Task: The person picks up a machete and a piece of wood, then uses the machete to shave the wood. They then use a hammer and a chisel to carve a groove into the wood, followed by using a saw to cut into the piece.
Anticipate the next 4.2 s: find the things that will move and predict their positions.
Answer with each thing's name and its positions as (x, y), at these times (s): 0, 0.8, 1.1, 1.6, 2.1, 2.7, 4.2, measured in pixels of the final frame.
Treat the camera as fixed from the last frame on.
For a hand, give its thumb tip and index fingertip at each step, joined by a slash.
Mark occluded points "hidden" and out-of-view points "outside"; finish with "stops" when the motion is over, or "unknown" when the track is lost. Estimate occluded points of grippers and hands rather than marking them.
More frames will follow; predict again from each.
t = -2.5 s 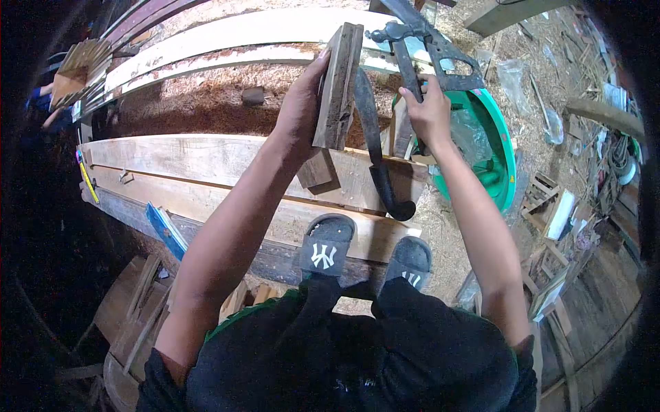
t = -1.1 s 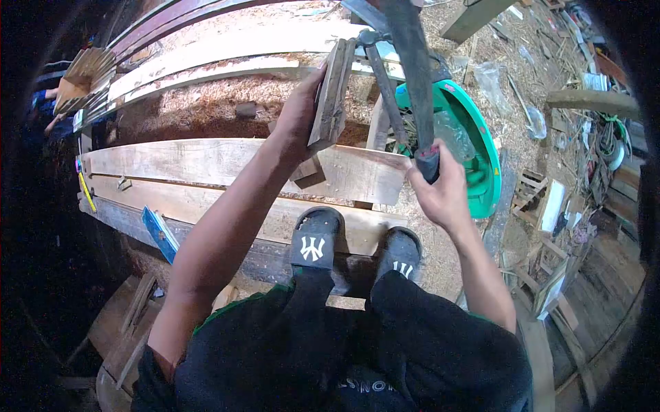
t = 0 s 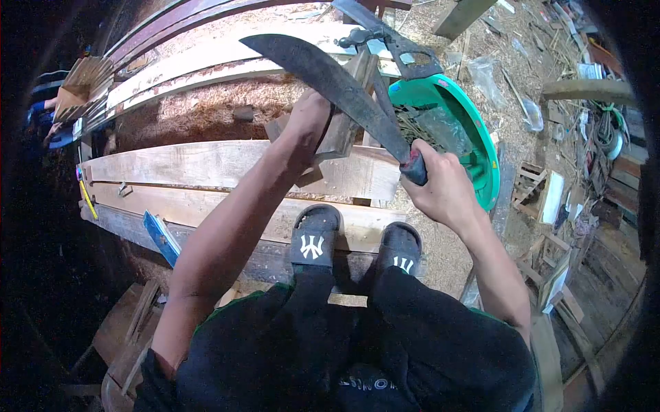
short weathered wooden board: (345, 113) (337, 93) (337, 94) (340, 98) (341, 102) (314, 155) (326, 157)
machete with black handle: (345, 93) (408, 80) (406, 79) (406, 79) (414, 81) (410, 102) (358, 143)
left hand: (343, 81)/(358, 94) (327, 63)/(352, 68) (327, 63)/(351, 66) (330, 63)/(354, 66) (334, 62)/(354, 80) (315, 136)/(328, 133) (323, 163)/(315, 146)
right hand: (407, 178)/(413, 158) (405, 160)/(415, 161) (403, 163)/(415, 167) (403, 165)/(417, 170) (404, 167)/(416, 172) (405, 182)/(416, 192) (374, 199)/(377, 197)

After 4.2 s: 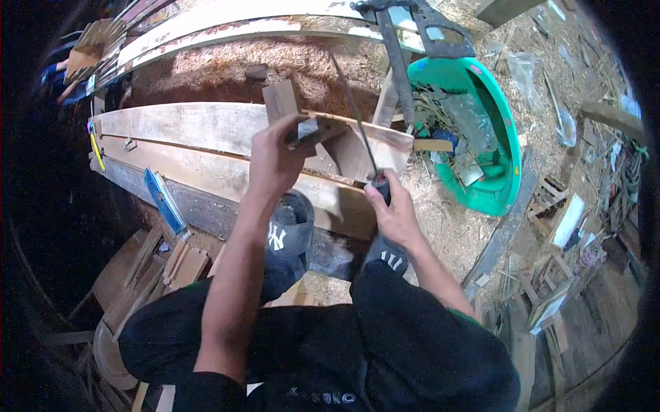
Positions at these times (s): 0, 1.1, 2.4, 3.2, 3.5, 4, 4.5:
short weathered wooden board: (318, 134) outside outside stops
machete with black handle: (358, 122) (408, 56) outside outside outside (329, 13) outside
left hand: (312, 140)/(307, 120) (282, 4)/outside outside outside stops
right hand: (366, 189)/(372, 186) (419, 111)/(420, 134) (329, 20)/(332, 45) (330, 9)/(329, 34) (332, 16)/(332, 41) (323, 19)/(323, 44) (325, 10)/(322, 37)

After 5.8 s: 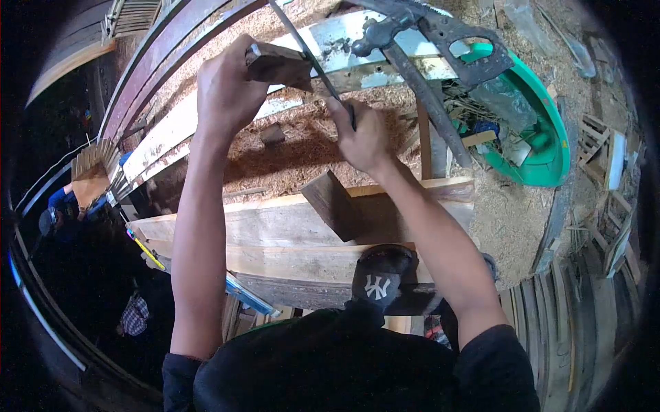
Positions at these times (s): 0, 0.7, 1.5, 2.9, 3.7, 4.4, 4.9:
short weathered wooden board: (278, 66) (277, 66) (276, 63) (275, 67) (251, 80) (268, 91) (268, 92)
machete with black handle: (312, 62) (317, 58) (315, 58) (309, 67) (347, 75) (340, 70) (339, 72)
left hand: (267, 66)/(261, 50) (265, 65)/(259, 51) (268, 71)/(255, 58) (272, 67)/(258, 54) (245, 89)/(227, 78) (266, 102)/(258, 81) (268, 103)/(259, 82)
right hand: (328, 99)/(339, 121) (331, 105)/(337, 120) (334, 99)/(342, 120) (328, 115)/(344, 123) (361, 108)/(360, 141) (360, 125)/(363, 148) (359, 127)/(362, 152)

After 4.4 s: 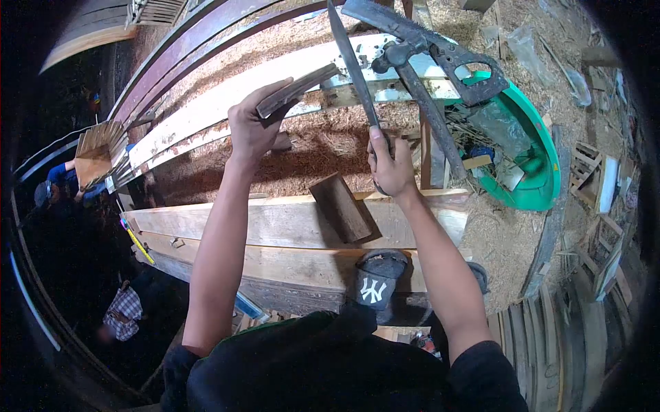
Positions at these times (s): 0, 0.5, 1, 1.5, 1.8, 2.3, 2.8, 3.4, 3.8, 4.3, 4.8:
short weathered wooden board: (296, 91) (296, 92) (298, 78) (318, 63) (317, 63) (314, 65) (316, 68) (314, 68) (311, 68) stops
machete with black handle: (360, 82) (359, 83) (373, 79) (365, 79) (347, 76) (338, 68) (358, 63) (345, 68) (352, 67) (338, 69) (338, 76)
left hand: (292, 101)/(289, 80) (294, 102)/(290, 81) (296, 88)/(293, 69) (301, 65)/(302, 53) (298, 69)/(298, 48) (292, 71)/(296, 49) (295, 71)/(297, 54) (291, 74)/(291, 58) (288, 74)/(288, 57) (281, 74)/(286, 54) (281, 75)/(284, 56)
right hand: (373, 131)/(372, 153) (371, 133)/(371, 156) (376, 141)/(375, 156) (370, 138)/(375, 148) (363, 134)/(369, 147) (353, 119)/(362, 140) (361, 108)/(369, 134) (353, 110)/(360, 124) (346, 113)/(348, 136) (348, 112)/(359, 127) (345, 115)/(357, 134)

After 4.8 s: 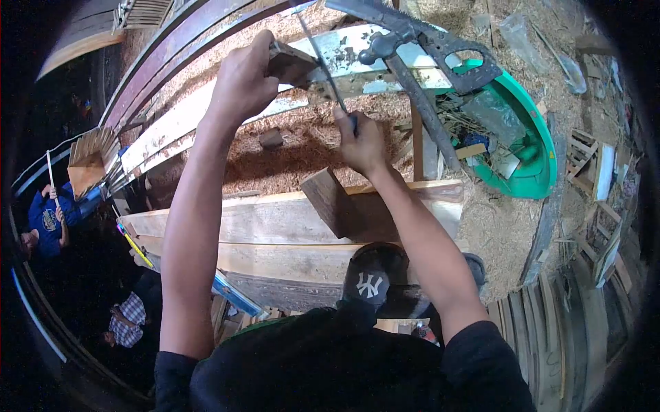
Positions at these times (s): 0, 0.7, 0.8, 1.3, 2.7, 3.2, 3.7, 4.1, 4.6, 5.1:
short weathered wooden board: (292, 63) (290, 62) (288, 63) (285, 65) (328, 93) (334, 94) (341, 98) (355, 95) (347, 87) (309, 75)
machete with black handle: (325, 70) (318, 62) (314, 67) (315, 69) (367, 183) stops
left hand: (265, 72)/(267, 52) (264, 72)/(265, 54) (266, 74)/(264, 54) (266, 79)/(264, 59) (317, 115)/(298, 87) (324, 105)/(307, 87) (309, 106)/(312, 86) (333, 117)/(323, 94) (317, 106)/(314, 87) (310, 82)/(299, 37)
right hand: (332, 109)/(346, 128) (335, 102)/(344, 126) (328, 102)/(338, 122) (340, 108)/(357, 126) (407, 69)/(385, 60) (413, 87)/(408, 59) (430, 88)/(420, 55) (434, 82)/(424, 54) (425, 66)/(417, 42) (300, 34)/(297, 10)

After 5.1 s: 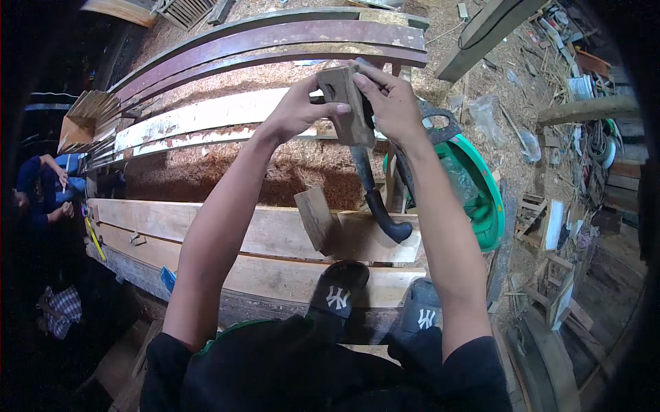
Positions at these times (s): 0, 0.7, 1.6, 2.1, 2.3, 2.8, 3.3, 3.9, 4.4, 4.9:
short weathered wooden board: (346, 105) (310, 99) (323, 98) stops
machete with black handle: (367, 180) (369, 150) (349, 98) (361, 96) (351, 93) (351, 92) (366, 89) (351, 92) stops
left hand: (348, 108)/(343, 81) (312, 107)/(299, 95) (310, 102)/(317, 91) stops
right hand: (356, 78)/(353, 64) (372, 196)/(384, 190) (348, 135)/(348, 151) (356, 126)/(354, 143) (351, 125)/(350, 141) (351, 121)/(349, 132) (358, 112)/(349, 123) (349, 117)/(342, 133) stops

